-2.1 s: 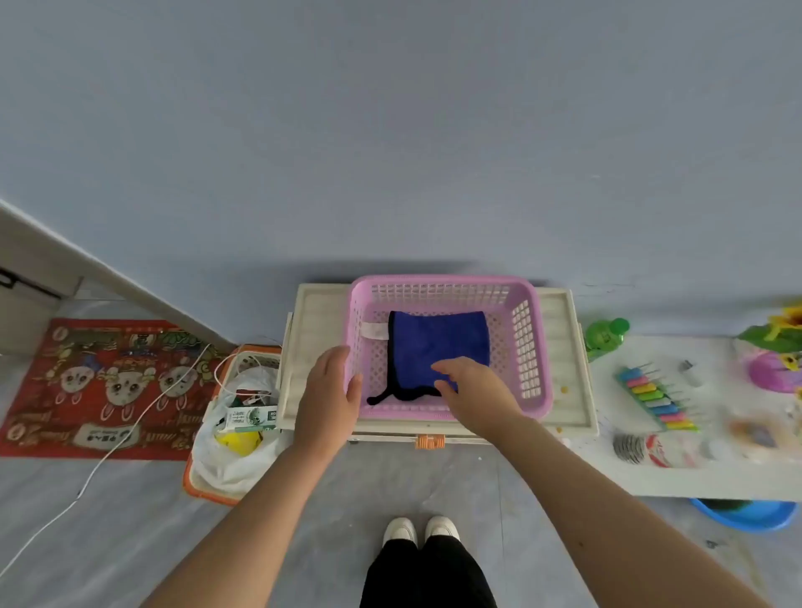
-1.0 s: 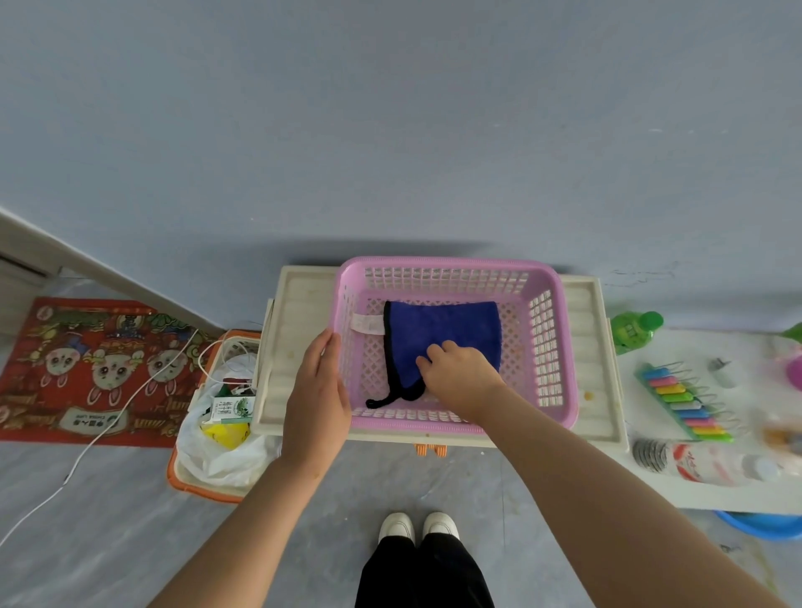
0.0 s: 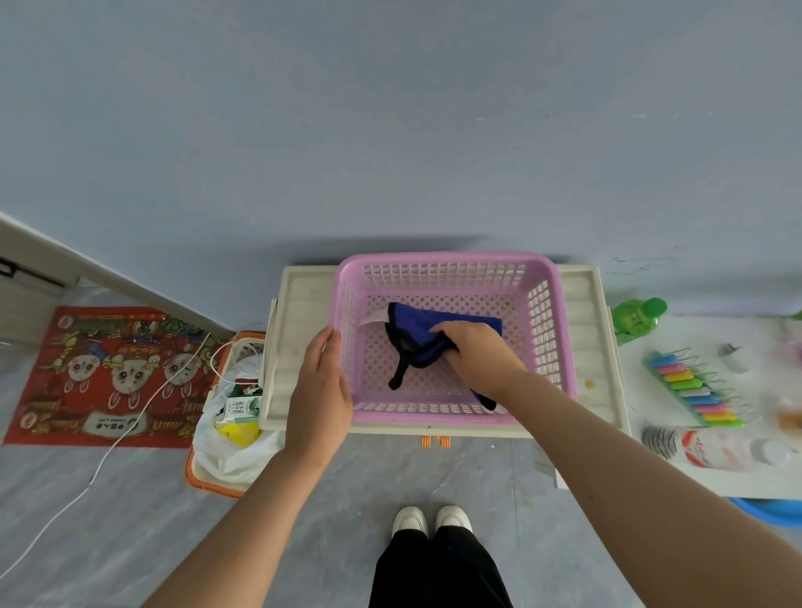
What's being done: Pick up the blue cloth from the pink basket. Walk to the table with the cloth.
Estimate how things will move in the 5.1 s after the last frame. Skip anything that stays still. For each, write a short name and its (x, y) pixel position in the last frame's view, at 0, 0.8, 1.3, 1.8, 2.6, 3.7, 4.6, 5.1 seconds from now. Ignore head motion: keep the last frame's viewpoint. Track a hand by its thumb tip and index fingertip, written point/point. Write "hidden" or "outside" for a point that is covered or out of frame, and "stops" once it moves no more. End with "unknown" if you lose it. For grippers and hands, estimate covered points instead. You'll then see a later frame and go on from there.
blue cloth with black trim: (441, 340) (535, 558) outside outside outside outside hidden hidden
left hand: (335, 370)/(334, 329) (331, 470)/(344, 441) (333, 605)/(352, 579) outside outside outside unknown
right hand: (445, 341)/(426, 330) (510, 538)/(522, 504) outside outside outside outside unknown

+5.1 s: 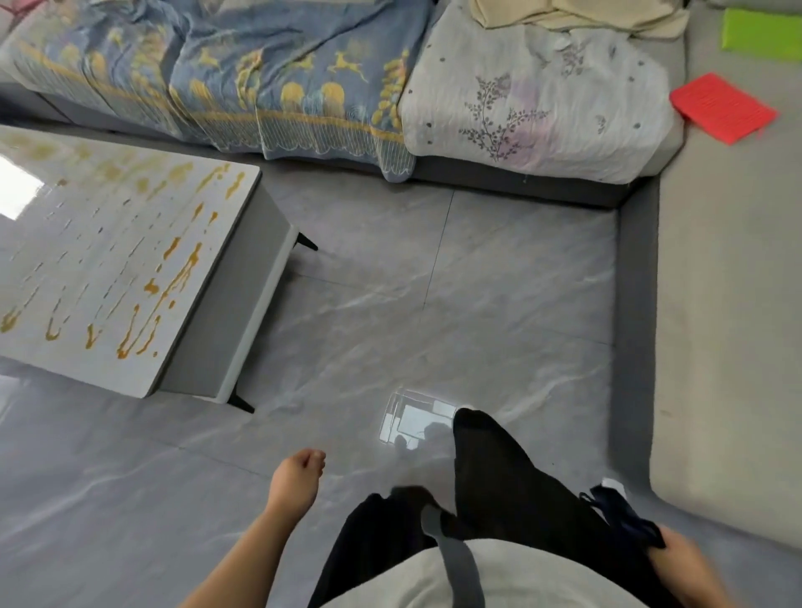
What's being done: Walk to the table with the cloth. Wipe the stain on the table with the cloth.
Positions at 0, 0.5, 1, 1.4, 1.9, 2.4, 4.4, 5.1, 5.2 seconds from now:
blue cloth with black trim: (630, 527) (585, 348) (544, 243) (486, 118) (409, 65) (341, 21) hidden (197, 183) (203, 182)
left hand: (316, 458)/(326, 467) (318, 422)/(328, 428) (306, 232)/(316, 240) (305, 211)/(316, 216) (260, 156)/(271, 159) (227, 120)/(237, 121) (210, 232)/(207, 248) stops
right hand: (677, 528)/(677, 521) (581, 334)/(574, 336) (555, 231)/(573, 240) (485, 109)/(482, 116) (410, 61)/(409, 70) (344, 12)/(340, 26) unknown

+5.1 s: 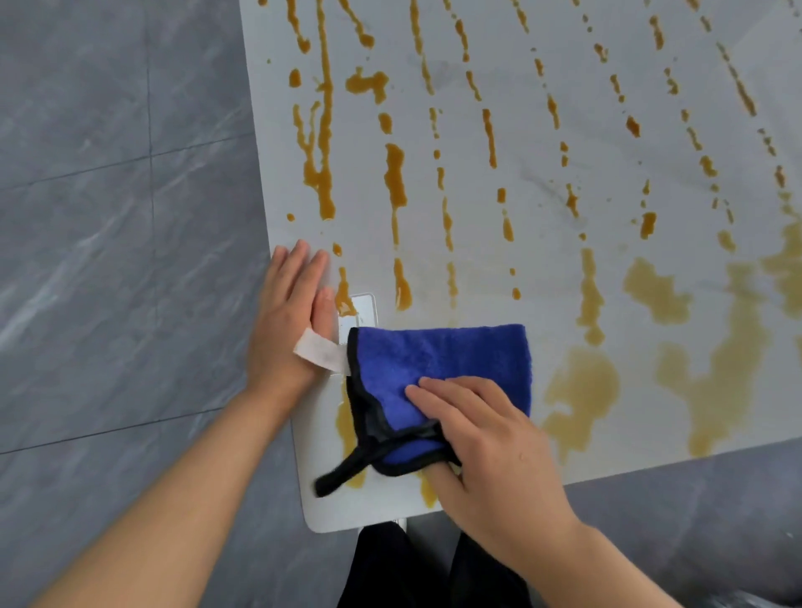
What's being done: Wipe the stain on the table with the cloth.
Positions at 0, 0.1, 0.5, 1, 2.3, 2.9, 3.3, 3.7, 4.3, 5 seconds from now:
blue cloth with black trim: (439, 395) (427, 408) (415, 426) (418, 434) (551, 376) (600, 357) (608, 302) (654, 371) (710, 344) (632, 301)
right hand: (432, 445)/(411, 402) (412, 462)/(396, 420) (359, 480)/(374, 426) (349, 485)/(366, 407) (458, 402)/(487, 335) (506, 371)/(535, 318) (521, 321)/(538, 260) (556, 384)/(571, 338) (611, 349)/(631, 299) (546, 317)/(559, 272)

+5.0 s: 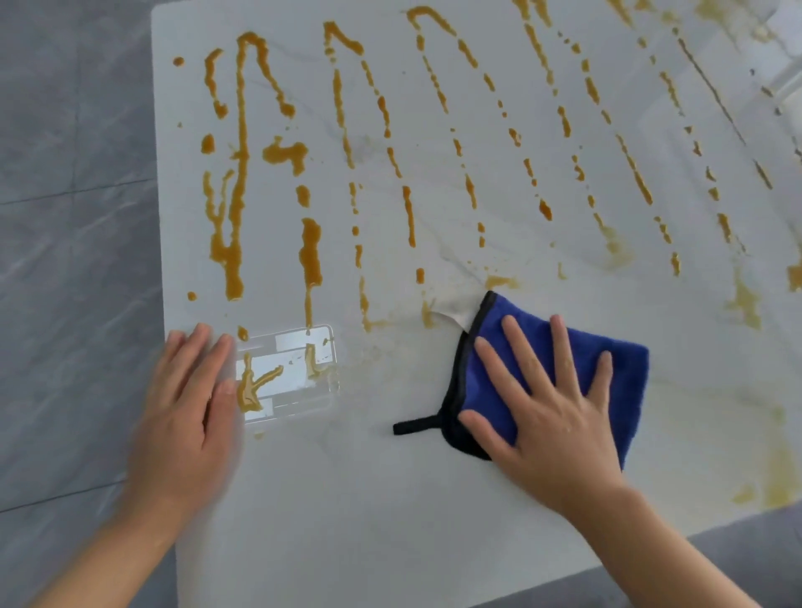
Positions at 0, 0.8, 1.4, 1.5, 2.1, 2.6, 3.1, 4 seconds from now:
blue cloth with black trim: (546, 389) (345, 393) (314, 372) (309, 357) (340, 343) (435, 295) (550, 260) (611, 261)
left hand: (230, 381)/(228, 334) (227, 376)/(225, 340) (209, 382)/(210, 339) (208, 383)/(205, 339) (225, 377)/(224, 336) (230, 377)/(223, 336) (235, 371)/(224, 336) (233, 371)/(222, 335)
right hand: (462, 407)/(481, 351) (269, 442)/(283, 366) (237, 415)/(238, 342) (236, 399)/(228, 327) (259, 383)/(278, 314) (354, 315)/(377, 255) (478, 260)/(507, 215) (539, 261)/(558, 214)

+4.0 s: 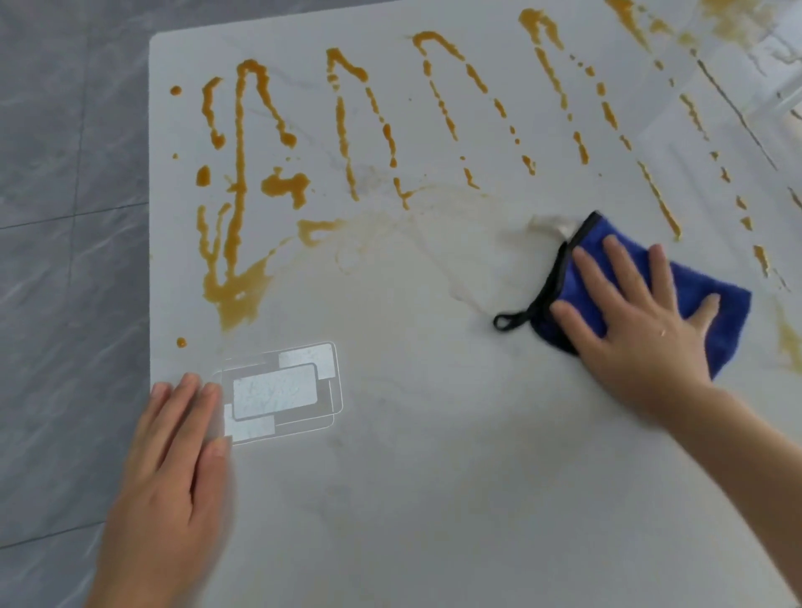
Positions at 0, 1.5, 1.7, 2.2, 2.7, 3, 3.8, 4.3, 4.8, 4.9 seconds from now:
blue cloth with black trim: (643, 301) (261, 325) (302, 294) (354, 301) (352, 301) (357, 304) (359, 309) (276, 272) (322, 235) (299, 228)
left hand: (222, 432)/(214, 384) (217, 443)/(202, 384) (216, 429)/(206, 384) (213, 437)/(209, 381) (213, 435)/(213, 384) (207, 418)/(229, 393) (178, 179)/(170, 149) (179, 189)/(175, 159) stops
right hand: (562, 301)/(579, 246) (203, 381)/(166, 325) (229, 321)/(222, 258) (273, 324)/(288, 259) (266, 326)/(289, 259) (274, 329)/(303, 280) (271, 326)/(303, 291) (203, 304)/(217, 258) (250, 261)/(269, 216) (222, 251)/(239, 209)

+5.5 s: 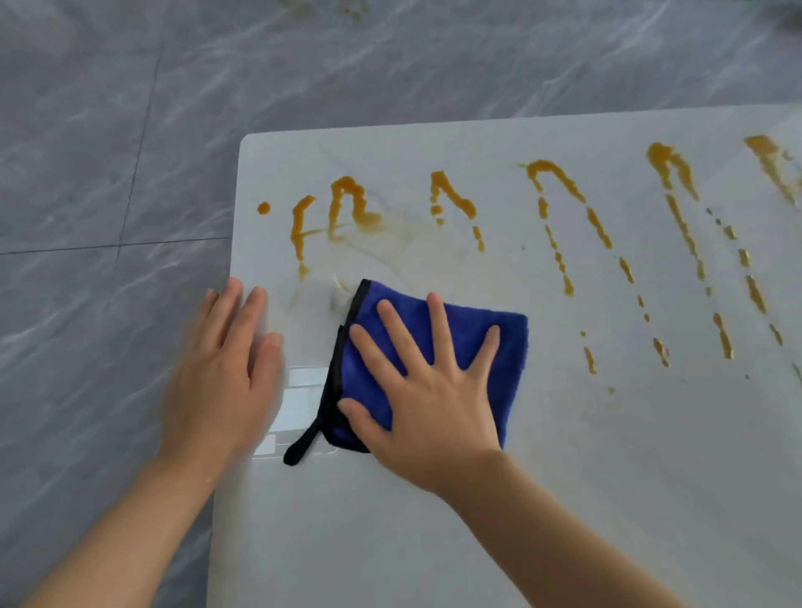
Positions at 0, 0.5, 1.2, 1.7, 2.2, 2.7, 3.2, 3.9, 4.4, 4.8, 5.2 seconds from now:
blue cloth with black trim: (427, 374) (518, 384) (575, 354) (651, 380) (778, 375) (793, 354) (668, 309) (355, 284) (328, 259) (372, 227) (358, 180)
right hand: (343, 400)/(358, 332) (434, 405)/(452, 342) (490, 365)/(500, 300) (561, 389)/(572, 326) (688, 361)/(708, 308) (711, 331)/(735, 287) (585, 304)/(601, 252) (284, 311)/(279, 245) (267, 284)/(252, 230) (302, 243)/(311, 186) (292, 190)/(301, 142)

